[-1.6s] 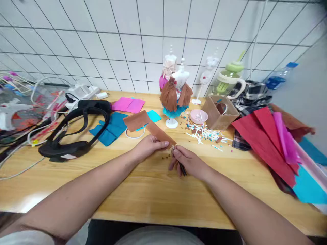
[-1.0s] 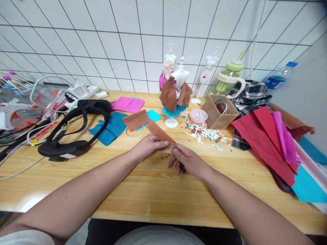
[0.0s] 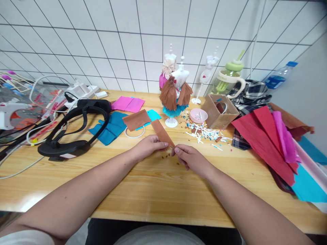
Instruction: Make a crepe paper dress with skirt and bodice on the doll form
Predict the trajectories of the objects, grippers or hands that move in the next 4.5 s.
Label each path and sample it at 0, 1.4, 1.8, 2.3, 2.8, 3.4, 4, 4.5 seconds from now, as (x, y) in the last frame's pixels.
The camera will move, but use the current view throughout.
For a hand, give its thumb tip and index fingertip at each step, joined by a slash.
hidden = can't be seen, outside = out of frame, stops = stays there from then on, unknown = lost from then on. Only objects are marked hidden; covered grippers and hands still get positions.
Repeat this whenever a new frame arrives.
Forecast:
black thread snips: (178, 154) (178, 153) (180, 156) (180, 155) (179, 155) (180, 160) (180, 161) (177, 151)

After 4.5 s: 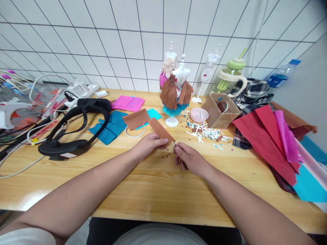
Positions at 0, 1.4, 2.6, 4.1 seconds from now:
brown crepe paper piece: (160, 131) (163, 132) (162, 131) (151, 122)
black thread snips: (178, 150) (177, 149) (176, 149) (185, 155)
left hand: (170, 141)/(171, 143) (171, 145)/(173, 146) (170, 142)/(169, 143) (163, 131)/(162, 132)

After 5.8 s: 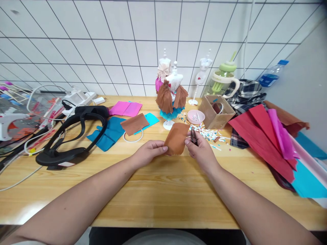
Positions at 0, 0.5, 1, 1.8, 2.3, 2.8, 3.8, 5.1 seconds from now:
brown crepe paper piece: (176, 139) (172, 140) (172, 140) (169, 144) (145, 125) (172, 147) (162, 160) (171, 169)
black thread snips: (194, 136) (192, 139) (195, 136) (191, 139) (182, 164) (193, 136) (172, 166) (173, 164)
thin white tape roll: (133, 135) (133, 135) (133, 135) (133, 135) (133, 135) (133, 135) (144, 124) (165, 143)
left hand: (169, 148)/(172, 152) (169, 144)/(172, 140) (165, 140)/(169, 139) (173, 156)/(177, 146) (153, 130)/(151, 123) (174, 155)/(174, 141) (149, 133)/(148, 133) (171, 158)/(174, 155)
right hand: (185, 140)/(186, 136) (183, 142)/(184, 137) (186, 140)/(186, 135) (182, 143)/(182, 138) (171, 159)/(167, 161) (184, 138)/(182, 137) (173, 168)/(167, 162) (175, 154)/(175, 143)

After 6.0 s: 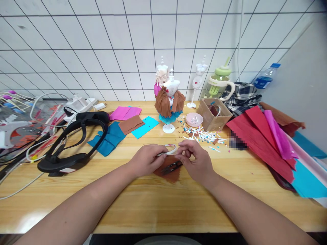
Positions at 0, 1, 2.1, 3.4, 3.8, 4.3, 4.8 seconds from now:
black thread snips: (172, 167) (172, 167) (172, 167) (172, 167) (184, 156) (191, 142) (187, 147)
thin white tape roll: (168, 150) (161, 140) (136, 133) stops
short white tape strip: hidden (171, 156) (174, 152) (171, 150) stops
left hand: (166, 155)/(169, 155) (155, 139)/(157, 145) (170, 153)/(167, 155) (169, 153)/(168, 154) (168, 152)/(167, 154) (167, 152)/(166, 152) (167, 152)/(165, 152)
right hand: (177, 154)/(178, 148) (179, 161)/(188, 169) (180, 144)/(187, 143) (188, 139)/(187, 130) (187, 157)/(184, 153) (194, 146)/(194, 147) (189, 149)/(190, 149)

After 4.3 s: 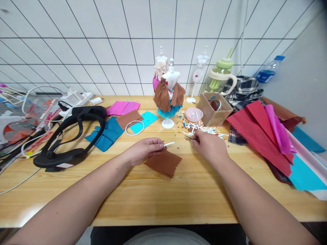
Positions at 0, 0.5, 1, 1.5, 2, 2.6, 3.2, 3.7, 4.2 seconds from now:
black thread snips: (191, 137) (187, 142) (181, 148) (183, 147) (184, 150) hidden hidden hidden hidden
left hand: (166, 147)/(165, 147) (166, 147)/(165, 147) (166, 147)/(165, 147) (168, 149)/(166, 151) (167, 144)/(167, 148) (171, 152)/(174, 147) (167, 148)/(167, 150) (169, 148)/(170, 148) (170, 149)/(171, 150)
right hand: (193, 142)/(194, 142) (188, 145)/(189, 145) (185, 148)/(186, 149) (186, 146)/(186, 146) (176, 153)/(175, 152) (178, 147)/(175, 147) (172, 150)/(170, 149) stops

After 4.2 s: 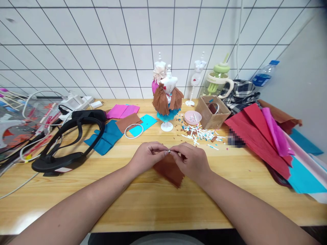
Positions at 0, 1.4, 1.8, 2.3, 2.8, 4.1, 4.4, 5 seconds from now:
left hand: (169, 153)/(170, 153) (168, 153)/(169, 153) (169, 155)/(168, 157) (168, 155)/(170, 155) (168, 155)/(171, 157) (168, 151)/(163, 151) (165, 155)/(168, 155) (173, 164)/(173, 157)
right hand: (173, 152)/(170, 152) (173, 152)/(172, 153) (174, 155)/(173, 156) (173, 155)/(172, 156) (173, 156)/(173, 155) (172, 150)/(169, 150) (173, 152)/(172, 154) (179, 144)/(178, 146)

